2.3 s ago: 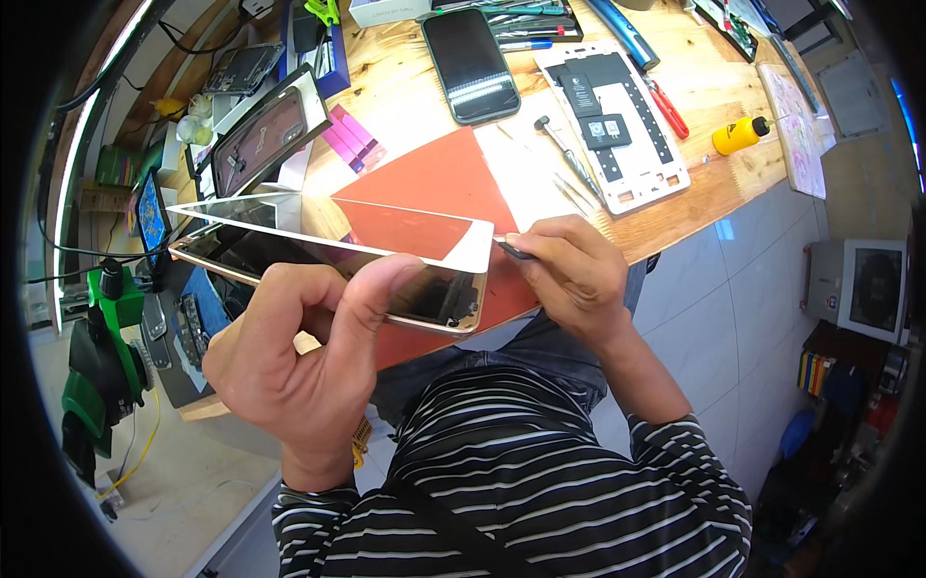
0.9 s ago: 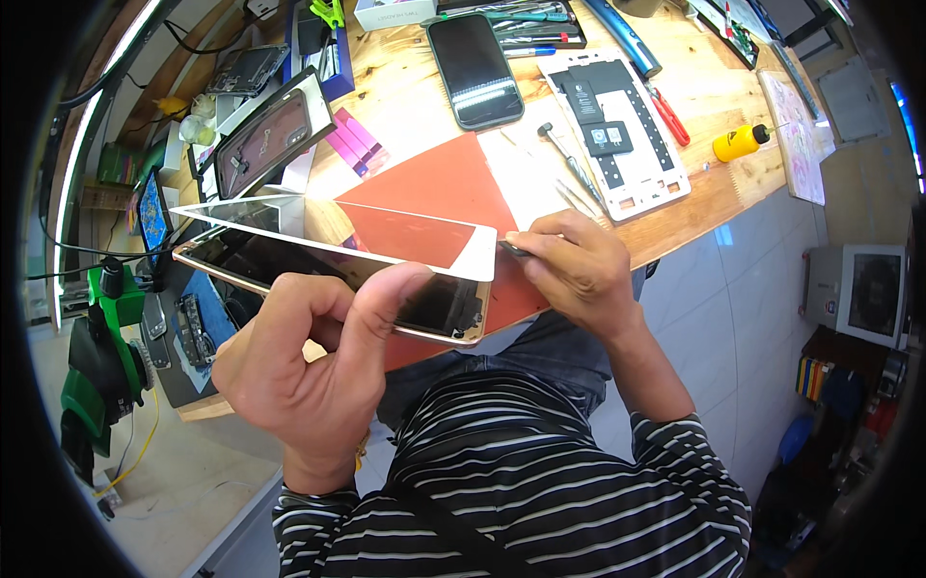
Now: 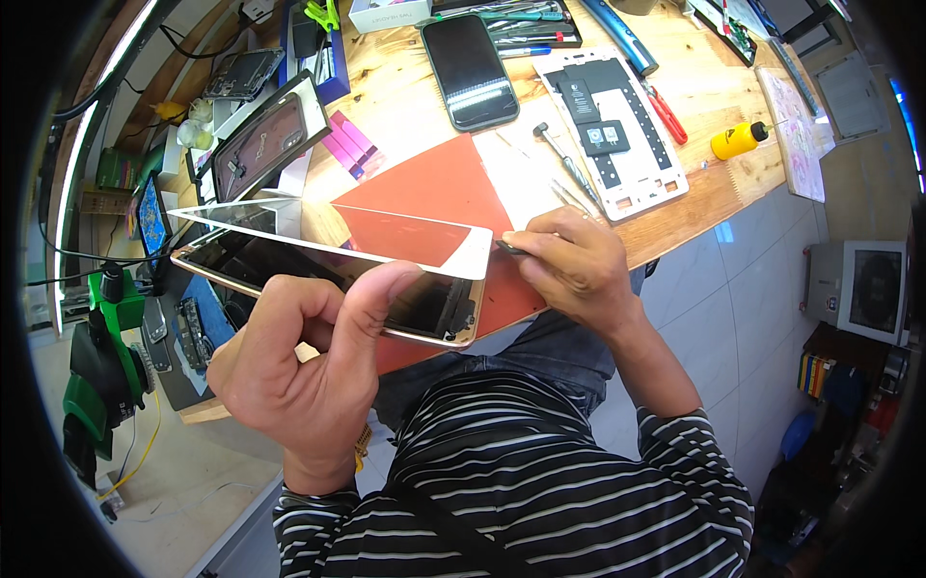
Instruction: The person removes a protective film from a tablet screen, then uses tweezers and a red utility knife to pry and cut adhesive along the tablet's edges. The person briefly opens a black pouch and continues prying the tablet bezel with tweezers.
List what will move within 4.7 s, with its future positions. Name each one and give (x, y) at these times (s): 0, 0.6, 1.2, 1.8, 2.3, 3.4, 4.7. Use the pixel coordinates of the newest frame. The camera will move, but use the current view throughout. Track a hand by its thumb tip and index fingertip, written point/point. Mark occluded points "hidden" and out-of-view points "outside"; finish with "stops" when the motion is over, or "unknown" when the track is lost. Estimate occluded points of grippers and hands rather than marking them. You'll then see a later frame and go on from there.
small black pry card: (511, 249) (535, 249) (539, 215) stops
thin translucent plastic film strip: (570, 195) (570, 195) (570, 195) (544, 171) (582, 249) (508, 242) (505, 240)
right hand: (527, 258)/(511, 237) (534, 256)/(526, 238) (548, 214)/(547, 181) (530, 159)/(540, 136) (577, 255)/(581, 243) (511, 250)/(508, 234) (513, 245)/(509, 235)

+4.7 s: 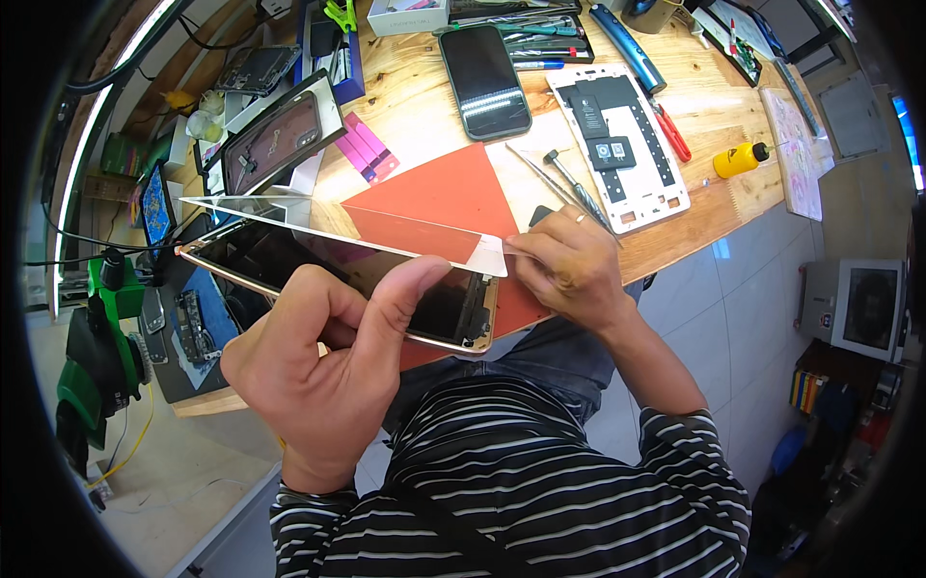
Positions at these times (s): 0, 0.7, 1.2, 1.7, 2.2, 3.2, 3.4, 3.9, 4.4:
tablet with black display and gold frame: (344, 275) (348, 276) (348, 275) (354, 276) (349, 275) (391, 290) (404, 288) (423, 283) (417, 284)
white-bordered tablet glass panel: (359, 227) (353, 229) (351, 230) (339, 239) (336, 221) (351, 240) (363, 239) (371, 233) (365, 228)
thin translucent plastic film strip: (514, 249) (515, 245) (591, 286) (541, 302) (545, 253) (576, 238) (588, 226) (584, 191) (583, 187)
left hand: (420, 261)/(368, 323) (414, 260)/(366, 324) (416, 262)/(360, 333) (420, 280)/(365, 341) (436, 313)/(378, 361) (501, 391)/(467, 372) (516, 389)/(485, 365) (535, 382)/(507, 347) (467, 376)/(448, 375)
right hand: (519, 253)/(516, 244) (519, 249)/(517, 243) (541, 276)/(557, 249) (492, 291)/(497, 265) (508, 252)/(514, 230) (544, 231)/(560, 210) (551, 215)/(564, 195) (565, 188)/(574, 170) (554, 185)/(567, 165)

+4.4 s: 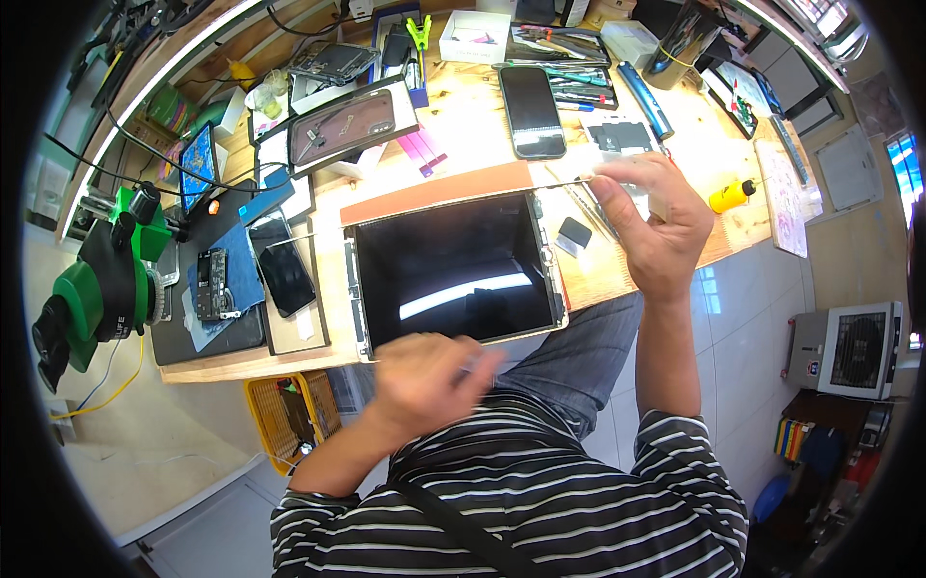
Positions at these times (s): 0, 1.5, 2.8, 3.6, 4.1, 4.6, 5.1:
white-bordered tablet glass panel: (437, 201) (440, 156) (382, 128) (445, 128) (440, 137) (437, 138) (430, 139)
left hand: (495, 356)/(477, 353) (334, 208)/(347, 198) (297, 229)/(299, 211) (340, 235)/(340, 218) (339, 233)/(340, 217) (336, 230)/(337, 216) (328, 228)/(330, 215)
right hand: (592, 185)/(603, 172) (622, 167)/(612, 160) (615, 312)/(611, 317) (549, 258)/(552, 246) (541, 259)/(548, 253) (556, 249)/(562, 244) (546, 262)/(543, 251)

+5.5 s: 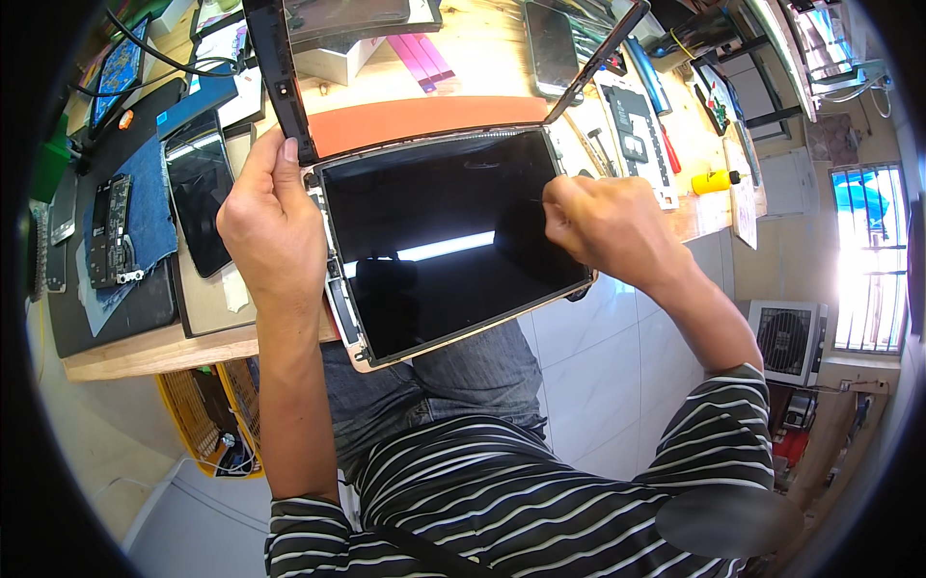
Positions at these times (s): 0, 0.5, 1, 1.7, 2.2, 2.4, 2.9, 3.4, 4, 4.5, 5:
white-bordered tablet glass panel: (441, 51) (394, 54) (365, 61) (426, 42) (428, 48) (423, 57) (412, 62) stops
left hand: (286, 140)/(286, 128) (266, 153)/(264, 137) (240, 158)/(237, 136) (283, 134)/(292, 134) (288, 118)/(286, 112) (282, 117)/(291, 106) (445, 345)/(438, 348) (432, 334)/(445, 310) (379, 332)/(346, 346) (350, 377)/(360, 380) (394, 374)/(376, 376)
right hand: (554, 211)/(562, 201) (640, 280)/(638, 281) (571, 266)/(567, 270) (564, 286)/(562, 309) (582, 269)/(585, 276) (585, 280)/(586, 282) (565, 311)/(569, 306) (581, 314)/(586, 311) (599, 304)/(594, 308) (689, 242)/(686, 235) (618, 162)/(622, 160)

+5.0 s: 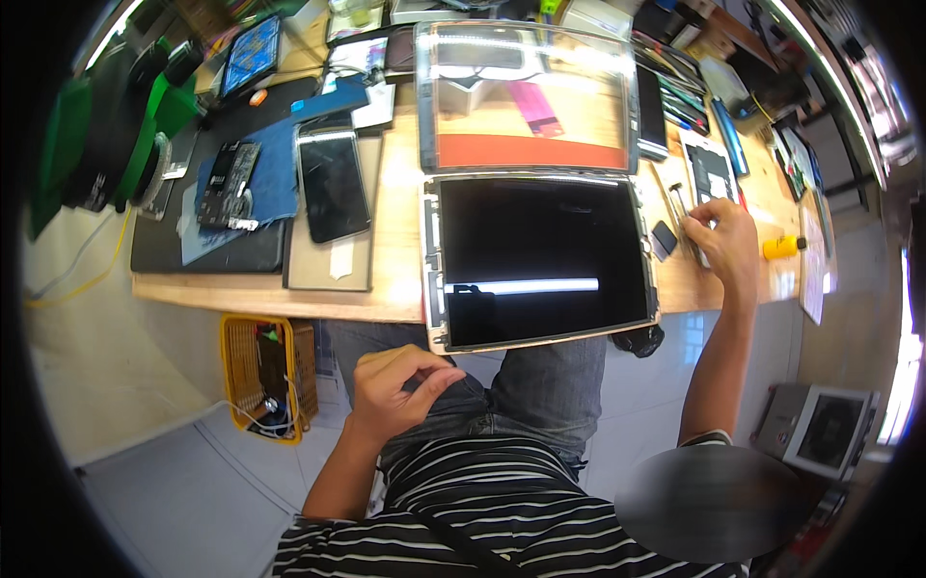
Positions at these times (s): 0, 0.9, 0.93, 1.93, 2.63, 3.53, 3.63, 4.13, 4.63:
precision screwdriver with black cap: (687, 220) (490, 186) (486, 154) (428, 118) (438, 119) (426, 125) (427, 124) (694, 180) (650, 209)
left hand: (460, 370)/(443, 368) (399, 250)/(398, 215) (398, 219)/(392, 178) (422, 206)/(394, 149) (421, 204)/(389, 152) (418, 203)/(387, 154) (418, 203)/(387, 153) (413, 221)/(383, 160) (401, 218)/(372, 169)
right hand: (695, 217)/(700, 216) (512, 176)/(537, 141) (485, 153)/(508, 119) (429, 132)/(434, 105) (431, 118)/(438, 97) (410, 130)/(415, 105) (410, 133)/(411, 107) (690, 169)/(671, 111) (680, 210)/(689, 213)

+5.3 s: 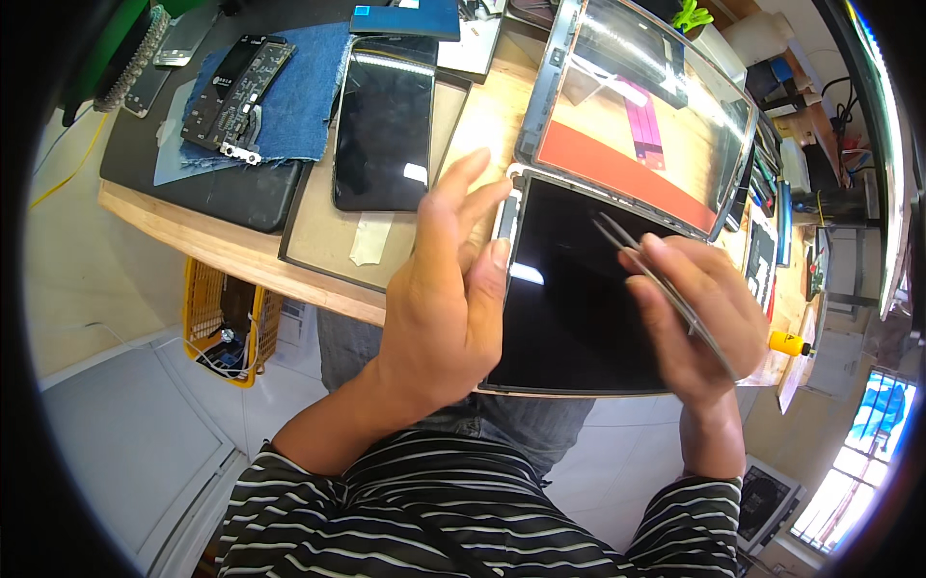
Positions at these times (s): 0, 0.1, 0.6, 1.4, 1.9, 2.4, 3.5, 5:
long metal tweezers: (663, 289) (635, 283) (598, 251) (594, 254) (602, 254) (596, 250) (610, 247) (603, 253)
left hand: (492, 244)/(470, 158) (495, 257)/(511, 198) (520, 300)/(542, 242) (533, 273)/(543, 245) stops
right hand: (634, 281)/(653, 236) (605, 269)/(616, 229) (569, 234)/(571, 193) (569, 229)/(562, 197) (573, 232)/(570, 196) (565, 222)/(566, 191) (576, 229)/(578, 195) (575, 227)/(566, 197)

